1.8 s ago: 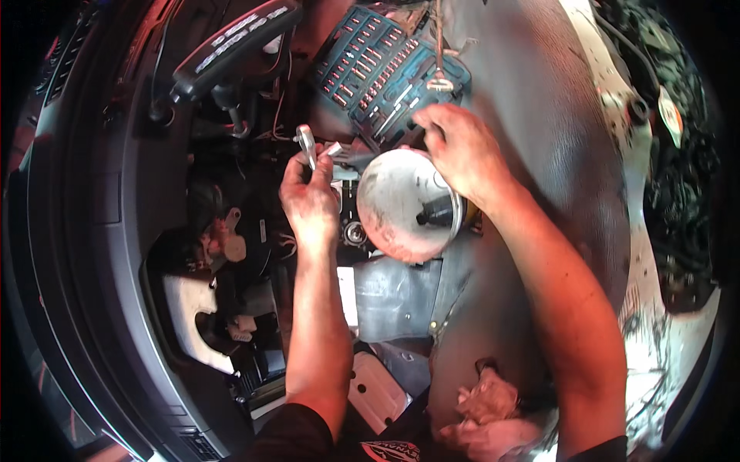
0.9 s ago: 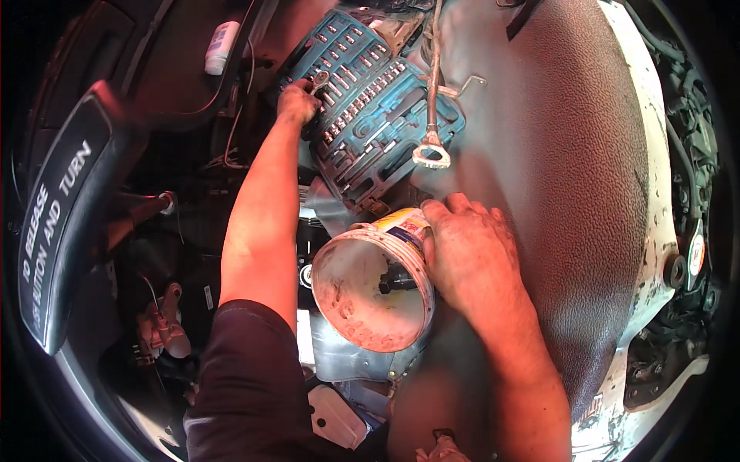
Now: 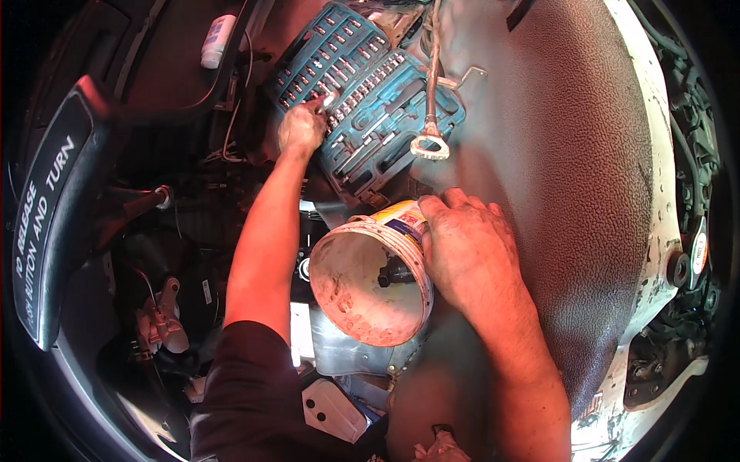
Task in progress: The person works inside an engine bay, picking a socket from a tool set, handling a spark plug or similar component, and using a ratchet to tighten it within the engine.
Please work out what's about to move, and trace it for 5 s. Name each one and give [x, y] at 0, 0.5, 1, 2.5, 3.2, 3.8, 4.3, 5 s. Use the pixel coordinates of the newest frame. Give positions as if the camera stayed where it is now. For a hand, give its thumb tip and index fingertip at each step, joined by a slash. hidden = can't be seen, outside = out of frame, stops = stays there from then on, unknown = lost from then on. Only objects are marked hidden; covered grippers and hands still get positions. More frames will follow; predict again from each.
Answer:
chrome ratchet wrench: [325, 103] [321, 94] [312, 96] [316, 92] [322, 94] [323, 91] [249, 159] [288, 261]
left hand: [321, 114]/[325, 99] [316, 108]/[314, 102] [321, 108]/[324, 103] [322, 105]/[320, 105] [325, 107]/[322, 105] [330, 104]/[317, 109] [266, 168]/[261, 177] [295, 268]/[290, 273]
right hand: [432, 232]/[436, 213] [432, 233]/[434, 216] [431, 238]/[434, 217] [428, 234]/[430, 215] [426, 237]/[427, 213] [430, 235]/[426, 210] [430, 212]/[426, 192] [445, 202]/[428, 170]

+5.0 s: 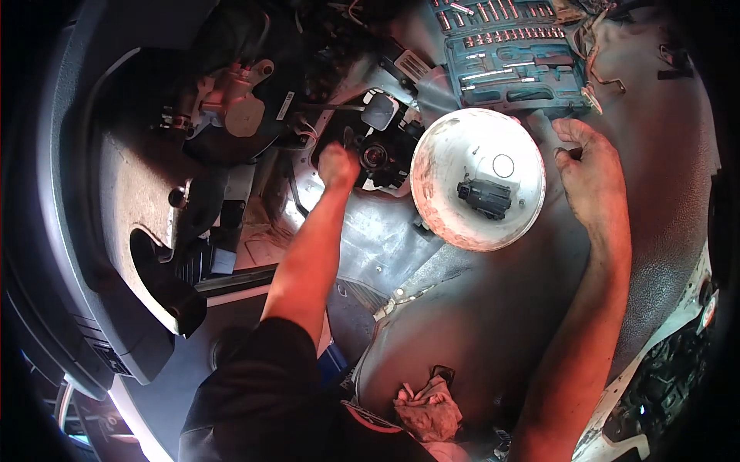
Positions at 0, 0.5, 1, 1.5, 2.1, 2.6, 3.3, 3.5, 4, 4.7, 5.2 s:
chrome ratchet wrench: [348, 141] [345, 114] [377, 189] [624, 131] [604, 141] [605, 149] [572, 101] [570, 90] [613, 171] outside outside
left hand: [351, 150]/[342, 153] [342, 114]/[336, 114] [384, 198]/[368, 163] [521, 7]/[513, 2] [463, 14]/[446, 12] [464, 15]/[444, 33] outside outside [439, 190]/[441, 167] outside [483, 455]/[497, 447]
right hand: [566, 153]/[562, 122] [555, 148]/[556, 124] [548, 109]/[543, 116] [611, 104]/[589, 104] [592, 117]/[583, 128] [593, 126]/[584, 136] [570, 103]/[577, 107] [564, 93]/[571, 94] [641, 125]/[602, 126] outside outside

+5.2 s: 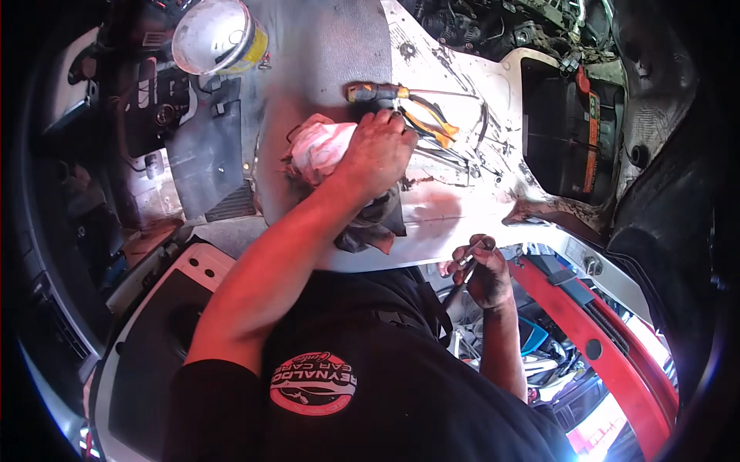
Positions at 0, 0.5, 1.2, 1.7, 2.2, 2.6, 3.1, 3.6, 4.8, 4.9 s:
chrome ratchet wrench: [462, 275] [518, 177] [518, 184] [453, 250] [445, 257] [459, 221] [431, 185] [434, 132] hidden hidden
small chrome socket: hidden hidden hidden hidden hidden hidden [402, 150] hidden [491, 14] [495, 20]
stained pink rag: [330, 156] [329, 170] [314, 176] [326, 171] [376, 132] stops
left hand: [405, 150]/[405, 135] [390, 193]/[381, 150] [414, 203]/[405, 180] [402, 193]/[409, 190] [418, 185]/[432, 167] [461, 247]/[459, 201] [423, 193]/[417, 174] [432, 145]/[426, 130] [482, 24]/[478, 26] [484, 30]/[481, 32]
right hand: [480, 250]/[473, 240] [506, 161]/[515, 160] [512, 180]/[514, 172] [452, 214]/[450, 201] [458, 225]/[457, 215] [479, 206]/[480, 190] [448, 159]/[449, 142] [449, 101]/[439, 95] [494, 22]/[487, 21] [498, 26]/[491, 27]

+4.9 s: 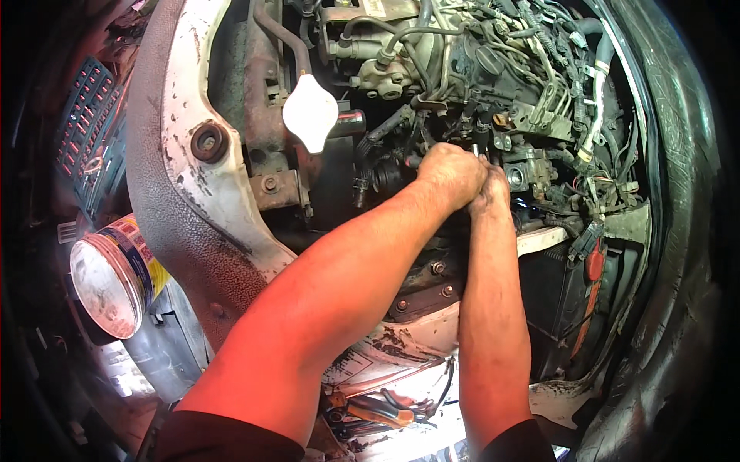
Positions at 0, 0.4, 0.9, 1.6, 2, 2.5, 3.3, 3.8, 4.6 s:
small chrome socket: [475, 149] [470, 145] [463, 140] hidden hidden hidden hidden [465, 139] [460, 143]
left hand: [461, 182]/[456, 182] [468, 172]/[464, 166] [440, 172]/[435, 167] [494, 166]/[480, 157] [478, 159]/[462, 146] [474, 163]/[459, 159] [476, 164]/[470, 157] [430, 199]/[424, 182] [424, 222]/[421, 208]
right hand: [478, 150]/[469, 151] [461, 144]/[454, 160] [461, 147]/[456, 150] [465, 150]/[453, 160] [457, 147]/[456, 151] [465, 140]/[448, 146] [467, 137]/[455, 141] [461, 144]/[457, 149] [457, 150]/[461, 146]

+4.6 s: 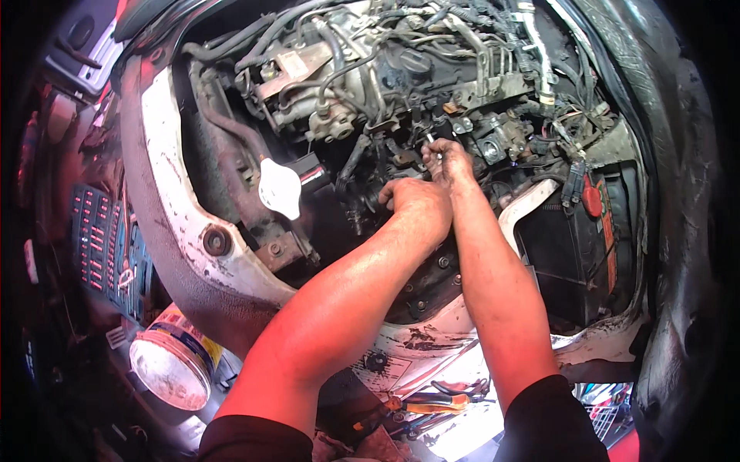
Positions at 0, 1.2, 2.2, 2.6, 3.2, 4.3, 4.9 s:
chrome ratchet wrench: [437, 173] [431, 169] [413, 171] [415, 173] stops
left hand: [422, 224]/[417, 213] [418, 211]/[411, 203] [403, 206]/[403, 204] [399, 209]/[402, 207] [402, 211]/[403, 208] stops
right hand: [430, 146]/[432, 141] [429, 134]/[426, 139] [420, 130]/[415, 142] [418, 131]/[415, 143] [425, 132]/[419, 140] [429, 133]/[423, 139] [421, 135]/[422, 139]

